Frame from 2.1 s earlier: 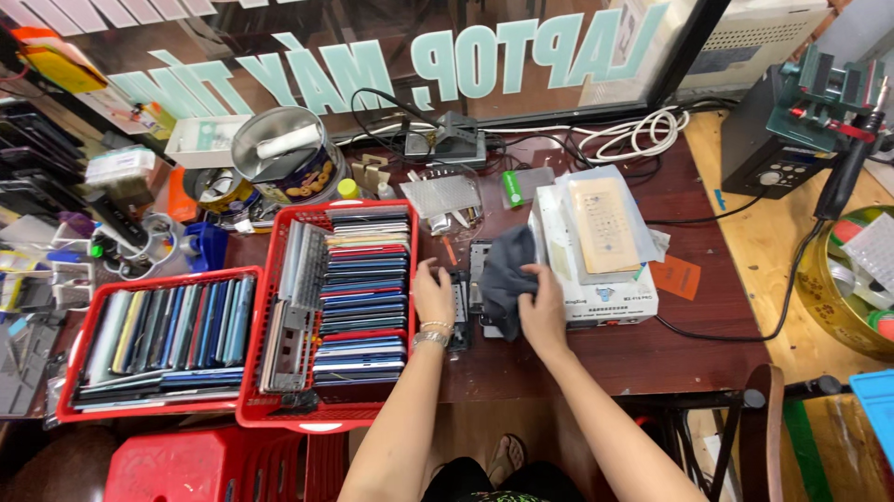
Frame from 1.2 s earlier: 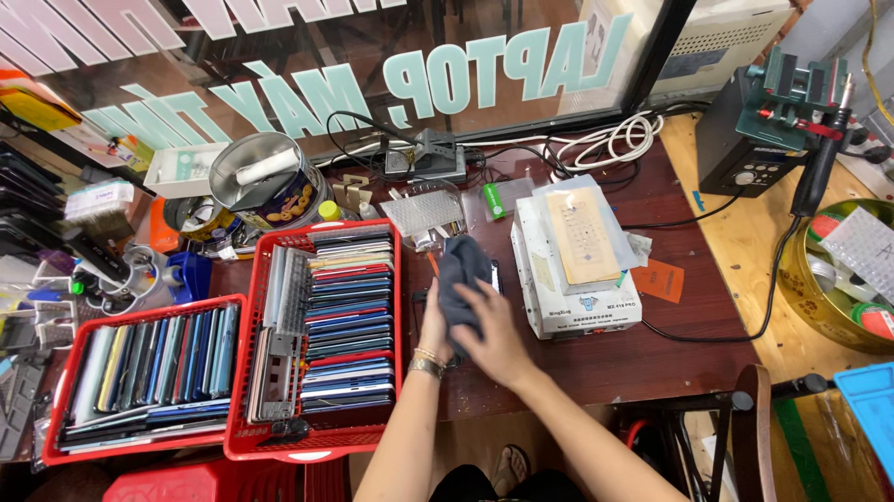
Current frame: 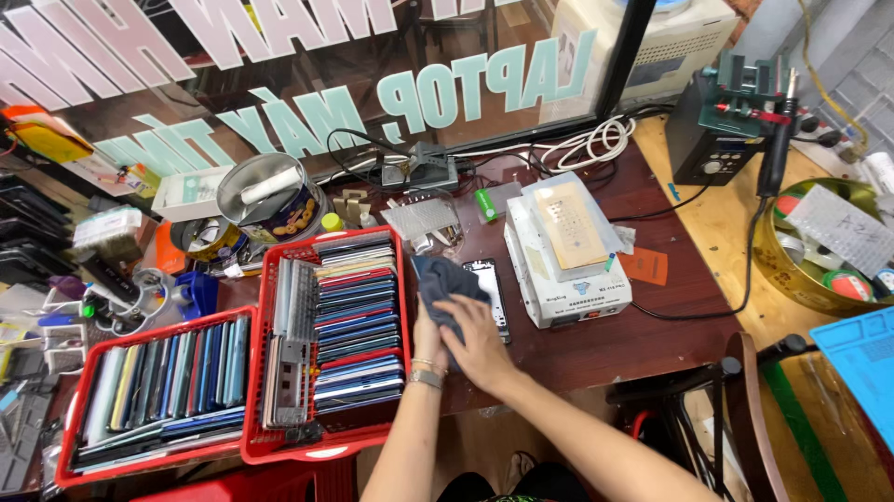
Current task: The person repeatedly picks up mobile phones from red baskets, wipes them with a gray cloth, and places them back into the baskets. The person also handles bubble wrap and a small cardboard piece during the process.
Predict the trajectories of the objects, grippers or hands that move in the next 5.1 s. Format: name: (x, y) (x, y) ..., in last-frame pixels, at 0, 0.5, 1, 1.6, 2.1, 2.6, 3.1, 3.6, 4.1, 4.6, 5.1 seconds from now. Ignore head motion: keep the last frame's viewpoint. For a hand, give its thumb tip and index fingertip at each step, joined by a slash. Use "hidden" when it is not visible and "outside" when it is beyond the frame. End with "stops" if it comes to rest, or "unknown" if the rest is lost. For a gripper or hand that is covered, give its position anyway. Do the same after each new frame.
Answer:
gray cloth: (450, 289) (521, 293) (516, 305) (516, 305) (516, 305) (514, 283) (507, 292) (483, 278) (513, 288) stops
dark blue phone back cover: (423, 275) (443, 300) (360, 358) hidden hidden hidden hidden hidden hidden hidden hidden
black phone inner frame: (446, 321) (446, 321) (446, 321) (446, 321) (446, 321) (446, 321) (454, 302) (455, 284) (433, 277) (297, 362) (288, 364)
left hand: (426, 293)/(451, 289) (442, 307)/(440, 288) (312, 353)/(314, 341) (330, 413)/(321, 403) (385, 324)/(377, 312) (469, 324)/(443, 308) (468, 296)/(440, 285) (429, 267)/(441, 250) (437, 285)/(421, 269) (293, 387)/(285, 385) (272, 405)/(269, 408)
right hand: (451, 321)/(447, 299) (488, 304)/(489, 297) (389, 360)/(379, 341) (376, 397)/(363, 395) (444, 319)/(444, 298) (497, 320)/(493, 296) (514, 320)/(499, 287) (499, 294)/(482, 269) (449, 274)/(447, 266) (307, 330)/(304, 326) (294, 356)/(296, 351)

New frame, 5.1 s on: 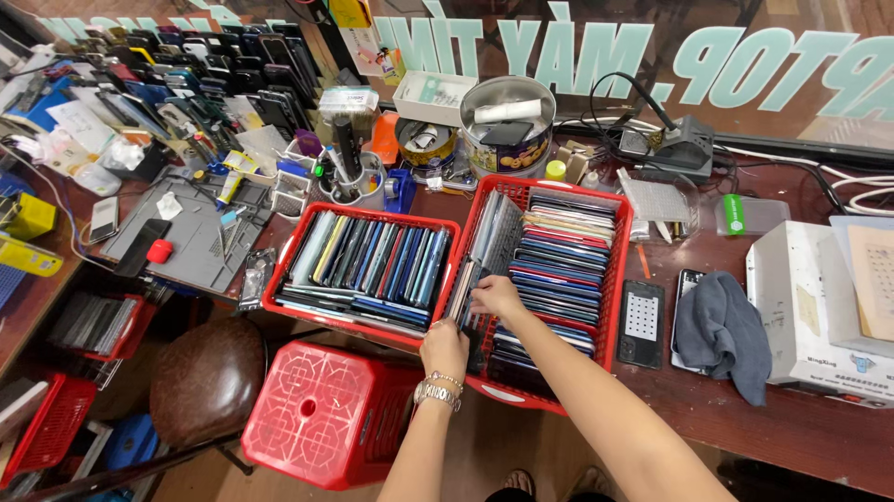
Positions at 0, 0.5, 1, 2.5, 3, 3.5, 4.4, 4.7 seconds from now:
gray cloth: (724, 332) (724, 332) (724, 332) (732, 301) (648, 337) (673, 327) stops
black phone inner frame: (469, 297) (472, 288) (476, 319) (476, 319) (476, 319) hidden hidden hidden
black phone back cover with white label: (641, 322) (641, 322) (641, 322) (661, 314) (606, 314) (548, 345) hidden hidden
left hand: (457, 330)/(453, 331) (459, 319)/(455, 316) (572, 288)/(565, 273) (651, 297)/(676, 299) (593, 297)/(622, 303) (508, 343)/(503, 328) (537, 325)/(533, 320) (675, 320)/(672, 315)
right hand: (473, 291)/(473, 288) (474, 283)/(478, 277) (602, 269)/(611, 259) (754, 311)/(762, 265) (655, 296)/(678, 272) (603, 350)/(597, 339) (601, 365)/(607, 360) (706, 345)/(720, 333)

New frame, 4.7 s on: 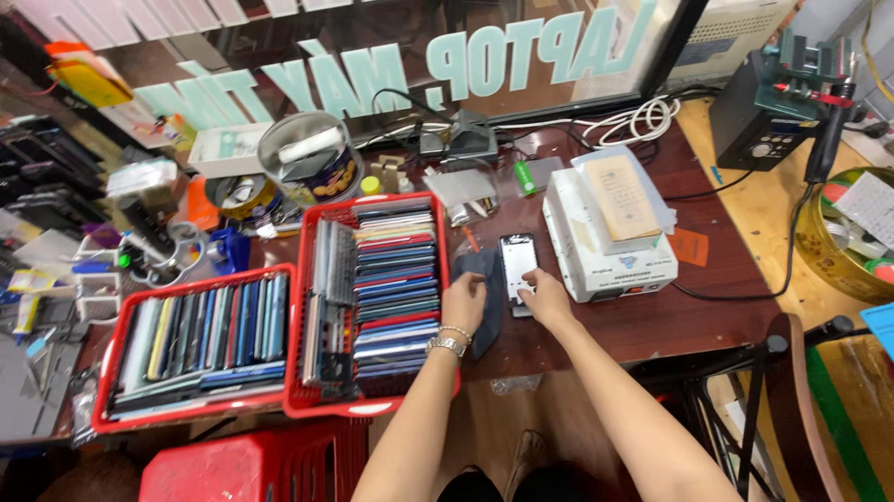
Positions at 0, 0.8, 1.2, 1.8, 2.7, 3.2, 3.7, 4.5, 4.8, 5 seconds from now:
gray cloth: (482, 293) (482, 293) (482, 293) (470, 280) (458, 250) (480, 311) stops
light blue phone back cover: (520, 269) (526, 257) (504, 254) (416, 292) (441, 294) (407, 295) (382, 337) (393, 393) (397, 386) (397, 386)
left hand: (480, 284)/(479, 280) (503, 270)/(510, 267) (493, 247)/(495, 241) (388, 279)/(404, 272) (406, 277)/(440, 269) (392, 279)/(406, 273) (389, 343)/(388, 333) (366, 390)/(361, 384) (396, 335)/(386, 334) (464, 290)/(462, 287)
right hand: (517, 292)/(524, 277) (521, 280)/(535, 249) (538, 252)/(520, 254) (466, 322)/(455, 296) (444, 233)/(446, 220) (458, 308)/(461, 281) (395, 321)/(393, 316) (427, 381)/(420, 377) (446, 333)/(448, 325) (515, 290)/(519, 281)

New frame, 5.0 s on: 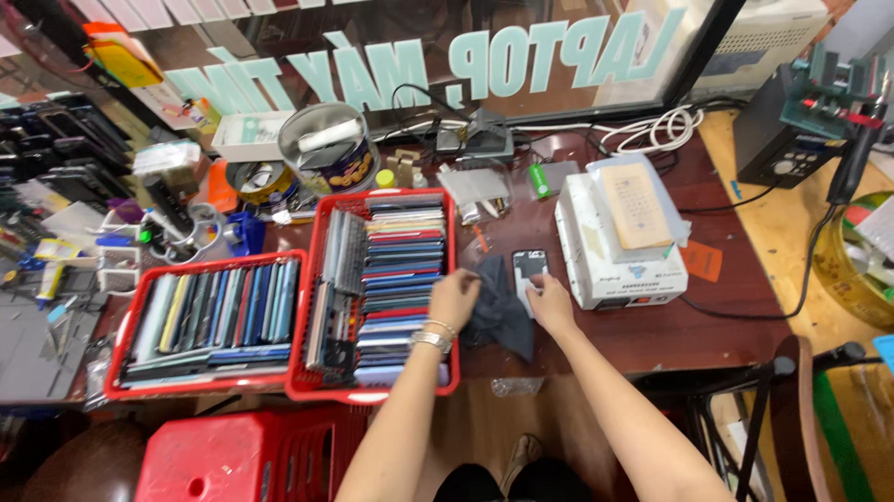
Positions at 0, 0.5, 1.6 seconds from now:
gray cloth: (497, 310) (497, 310) (481, 256)
phone back cover with gray and black inside: (529, 278) (541, 275) (461, 226)
left hand: (477, 282)/(475, 278) (538, 283)/(516, 275) (458, 249)/(477, 243)
right hand: (527, 286)/(533, 278) (547, 293)/(557, 277) (495, 282)/(484, 244)

